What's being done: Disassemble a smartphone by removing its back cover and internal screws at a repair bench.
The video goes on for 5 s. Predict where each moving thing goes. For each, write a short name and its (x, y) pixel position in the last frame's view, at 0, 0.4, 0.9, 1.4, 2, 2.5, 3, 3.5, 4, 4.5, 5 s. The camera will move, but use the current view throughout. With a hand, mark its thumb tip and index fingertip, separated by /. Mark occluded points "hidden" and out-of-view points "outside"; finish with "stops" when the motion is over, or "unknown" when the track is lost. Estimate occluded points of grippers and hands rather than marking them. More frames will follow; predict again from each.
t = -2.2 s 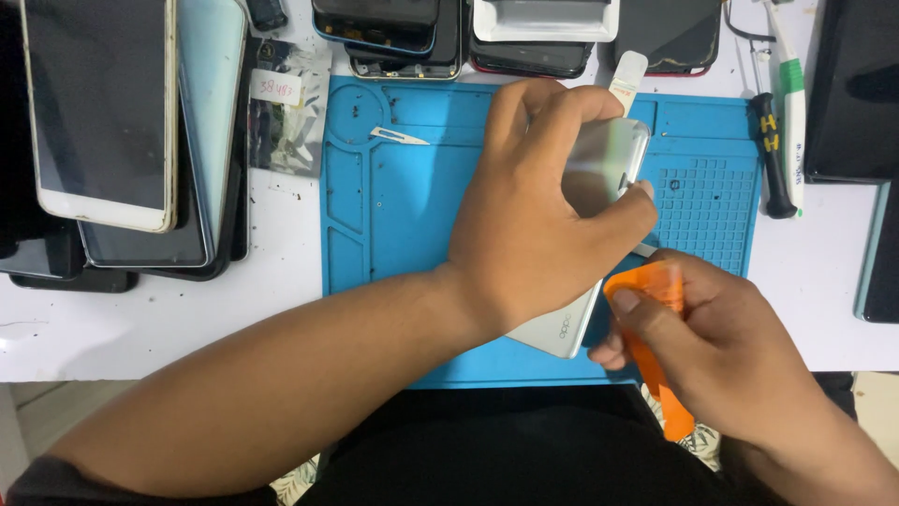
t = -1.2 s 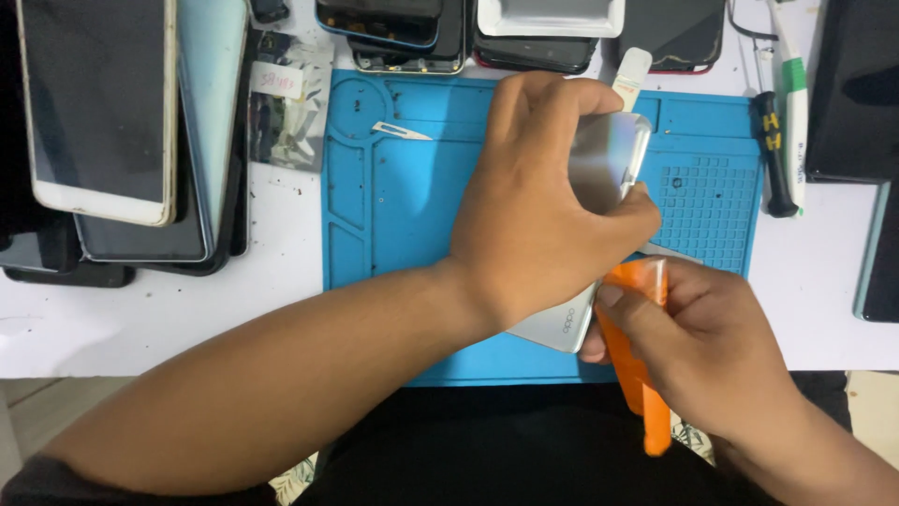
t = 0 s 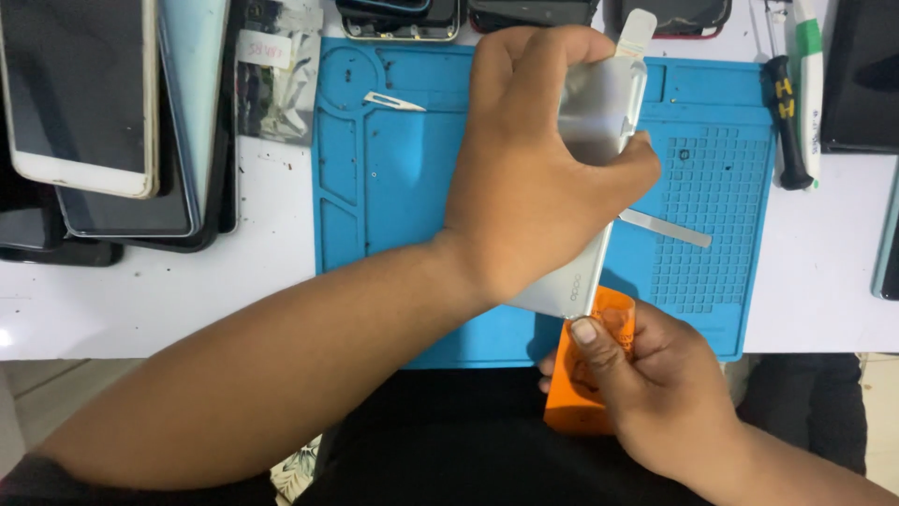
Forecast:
smartphone body: (590, 157) (590, 158) (556, 97) (558, 91) (556, 93) (566, 93) (566, 97) (543, 176) (564, 197) (542, 211) (586, 171)
silver phone back cover: (593, 155) (592, 165) (557, 89) (558, 87) (566, 101) (576, 93) (583, 99) (592, 107) (626, 126) (599, 108) (622, 157)
orange plastic card: (583, 365) (650, 336) (624, 292) (560, 317) (549, 320) (542, 325) (547, 334) (601, 331) (653, 369) (619, 367) (706, 203)
left hand: (638, 148)/(607, 55) (624, 106)/outside (626, 119)/(622, 71) (630, 107)/(636, 69) (575, 75)/(612, 37) (521, 54)/(619, 40) (526, 78)/(634, 52) (477, 72)/(654, 47) (491, 74)/(622, 15) (486, 65)/(657, 74) (512, 76)/(675, 183)
right hand: (578, 320)/(567, 353) (642, 279)/(611, 314) (620, 230)/(592, 265) (541, 263)/(520, 294) (534, 258)/(530, 303) (545, 263)/(544, 305) (565, 256)/(541, 255) (647, 231)/(614, 195) (683, 265)/(639, 191) (629, 276)/(620, 290) (739, 120)/(817, 23)

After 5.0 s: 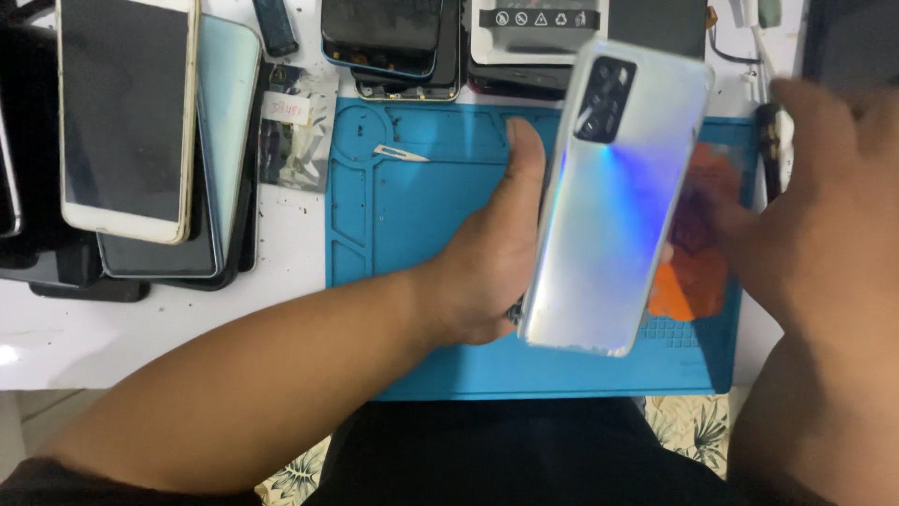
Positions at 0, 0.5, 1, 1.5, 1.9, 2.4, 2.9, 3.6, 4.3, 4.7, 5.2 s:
smartphone body: (583, 211) (601, 243) (603, 261) (605, 262) (607, 261) (608, 267) (608, 267) (606, 274) (620, 296) (614, 216) (576, 174)
silver phone back cover: (615, 200) (633, 255) (629, 280) (632, 281) (640, 283) (654, 286) (657, 292) (655, 292) (713, 135) (773, 70) (809, 128)
orange plastic card: (695, 239) (722, 172) stops
left hand: (515, 127)/(664, 223) (535, 156)/(672, 263) (544, 156)/(689, 252) (546, 157)/(687, 245) (554, 155)/(682, 212) (569, 159)/(663, 187) (569, 164)/(679, 220) (579, 180)/(659, 222) (587, 177)/(675, 307) (506, 133)/(680, 219) (457, 114)/(646, 141)
right hand: (725, 164)/(789, 83) (705, 246)/(724, 114) (684, 221)/(689, 172) (678, 210)/(709, 156) (677, 207)/(761, 130) (708, 206)/(752, 125) (706, 198)/(754, 140) (711, 232)/(721, 157) (858, 117)/(771, 89) (867, 124)/(849, 126) (849, 149)/(829, 78)

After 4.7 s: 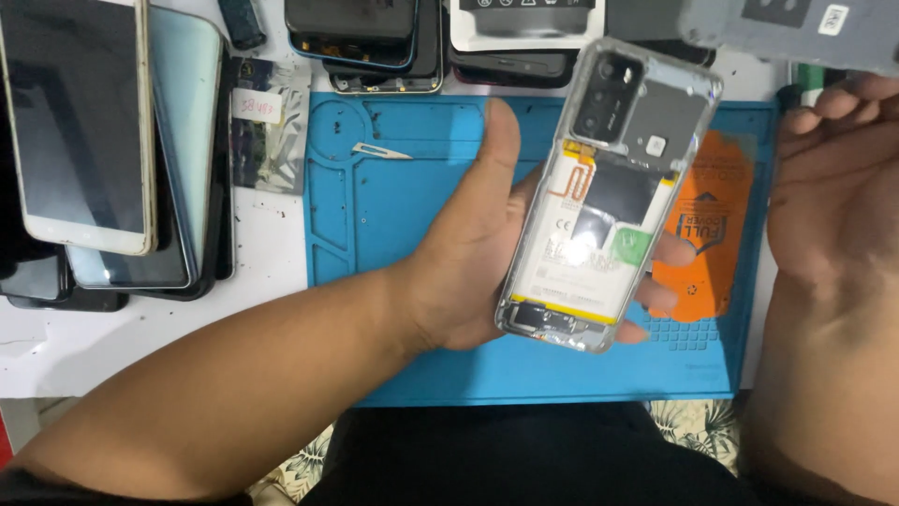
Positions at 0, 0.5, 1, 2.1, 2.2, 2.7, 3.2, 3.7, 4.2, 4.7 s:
smartphone body: (608, 197) (566, 151) (470, 105) (477, 107) (478, 110) (476, 103) (484, 108) (486, 100) (512, 115) (518, 116)
silver phone back cover: (794, 28) (833, 93) (590, 295) (519, 291) (519, 291) (519, 291) (506, 290) (515, 296) (538, 294) (557, 296)
metal tweezers: hidden (629, 278) hidden (637, 207) (642, 209) (667, 222) (694, 235) stops
left hand: (489, 108)/(683, 198) (430, 87)/(646, 112) (306, 56)/(549, 35) (326, 45)/(548, 28) (334, 51)/(556, 33) (341, 54)/(552, 35) (354, 52)/(561, 37) (355, 50)/(562, 28) (372, 51)/(590, 54) (387, 50)/(590, 49)
right hand: outside/(880, 89) (879, 114)/(858, 34) (656, 187)/(615, 170) (666, 240)/(647, 186) (650, 233)/(616, 150) (613, 253)/(630, 222) (551, 270)/(574, 278) (568, 245)/(585, 259) (594, 267)/(617, 272) (536, 290)/(579, 211)

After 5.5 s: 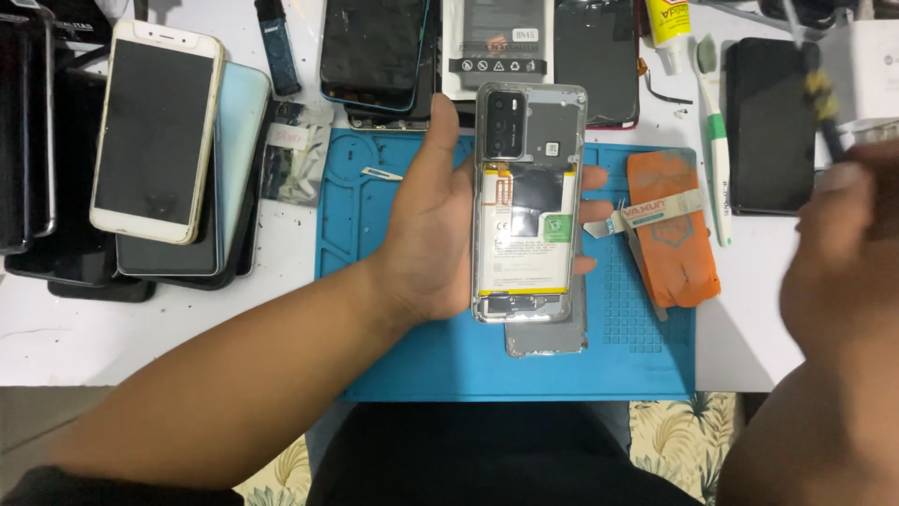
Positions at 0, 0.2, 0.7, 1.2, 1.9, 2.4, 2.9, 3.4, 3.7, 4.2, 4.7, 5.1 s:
smartphone body: (528, 204) (533, 202) (545, 271) (536, 269) (532, 270) (526, 279) (529, 278) (528, 280) stops
black and yellow screwdriver: (819, 96) (818, 48) (745, 110) (735, 231) (686, 203) (645, 180) (625, 164) (633, 160) (623, 148) (641, 163) (626, 150) (634, 177)
left hand: (438, 103)/(587, 141) (452, 94)/(591, 129) (476, 176)/(600, 221) (473, 174)/(595, 220) (473, 175)/(593, 219) (546, 224)/(568, 217) (548, 244)/(571, 228) (553, 245)/(574, 230) (554, 248)/(571, 235) (558, 246)/(571, 229) (554, 257)/(572, 236) (556, 254)/(574, 233)
right hand: (853, 179)/(848, 161) outside/(895, 115) (820, 68)/(768, 87) (719, 266)/(717, 222) (721, 217)/(714, 194) (682, 189)/(656, 168) (651, 203)/(703, 157) (646, 216)/(717, 147) (667, 188)/(695, 145) (666, 183)/(724, 185) (642, 207)/(706, 156) (647, 199)/(619, 203)

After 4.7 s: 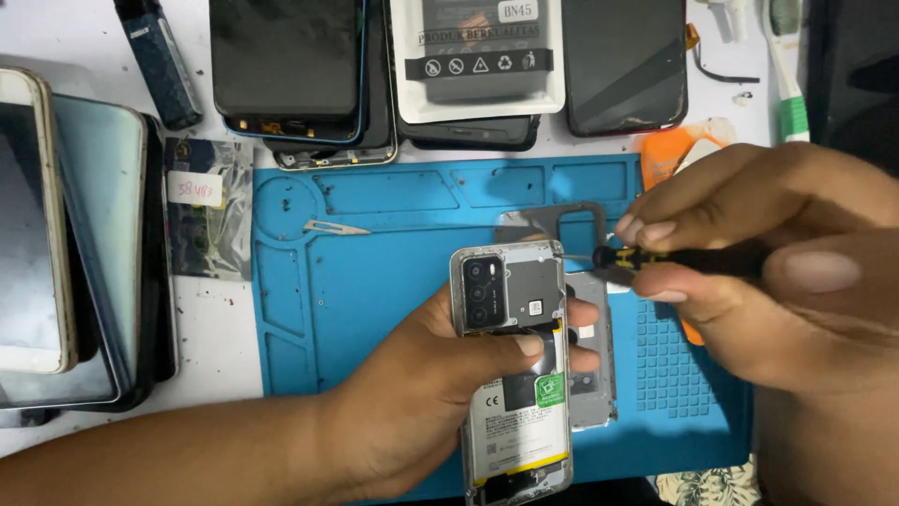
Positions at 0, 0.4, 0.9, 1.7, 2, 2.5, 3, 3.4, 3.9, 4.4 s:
smartphone body: (513, 374) (512, 375) (505, 372) (504, 375) (502, 378) (503, 384) (467, 347) (498, 353) (514, 361) (511, 380)
silver phone back cover: (580, 316) (580, 316) (580, 316) (580, 316) (580, 316) (580, 316) (577, 312) (615, 322) (615, 322) (607, 323)
metal tweezers: (670, 312) (670, 312) (670, 312) (670, 312) (670, 312) (670, 312) (670, 312) (670, 312) (688, 308) hidden
black and yellow screwdriver: (639, 259) (651, 258) (650, 276) (779, 192) (773, 160) (815, 195) (796, 180) (778, 166) (754, 147) hidden
left hand: (542, 343)/(566, 290) (544, 341)/(569, 288) (535, 335)/(561, 284) (514, 335)/(539, 216) (501, 314)/(552, 228) (484, 298)/(557, 237) (443, 286)/(415, 197) (502, 318)/(462, 206) (510, 335)/(496, 216) (482, 353)/(470, 275)
right hand: (661, 285)/(774, 266) (667, 265)/(628, 263) (653, 386)/(670, 371) (836, 193)/(795, 150) (861, 167)/(801, 125) (852, 167)/(816, 157) (572, 342)/(549, 222) (656, 250)/(670, 143) (719, 185)/(717, 104) (552, 337)/(559, 294)

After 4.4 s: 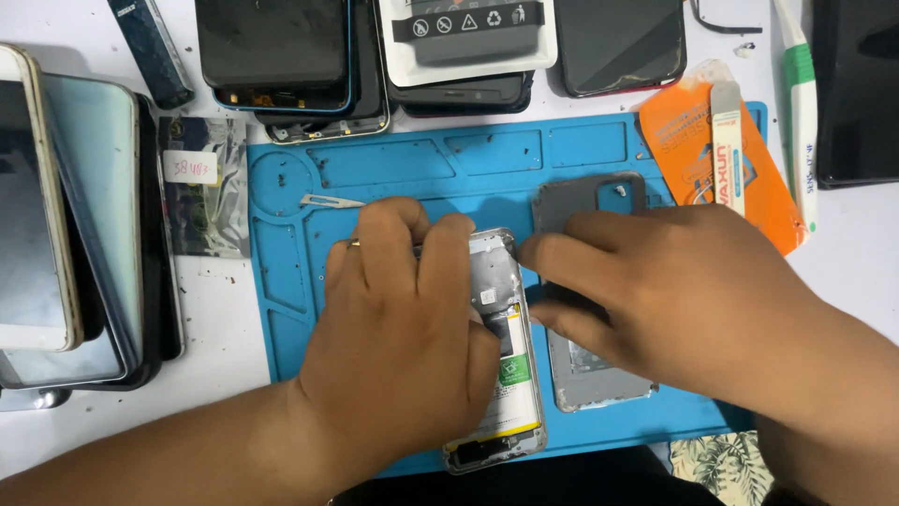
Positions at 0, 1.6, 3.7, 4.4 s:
smartphone body: (500, 349) (508, 345) (472, 343) (466, 343)
silver phone back cover: (596, 288) (627, 222) stops
black and yellow screwdriver: hidden (678, 303) hidden (618, 360)
left hand: (470, 324)/(456, 245) (540, 329)/(502, 240) (423, 287)/(439, 176) (427, 281)/(441, 175)
right hand: (544, 308)/(549, 264) (693, 240)/(650, 184) unknown

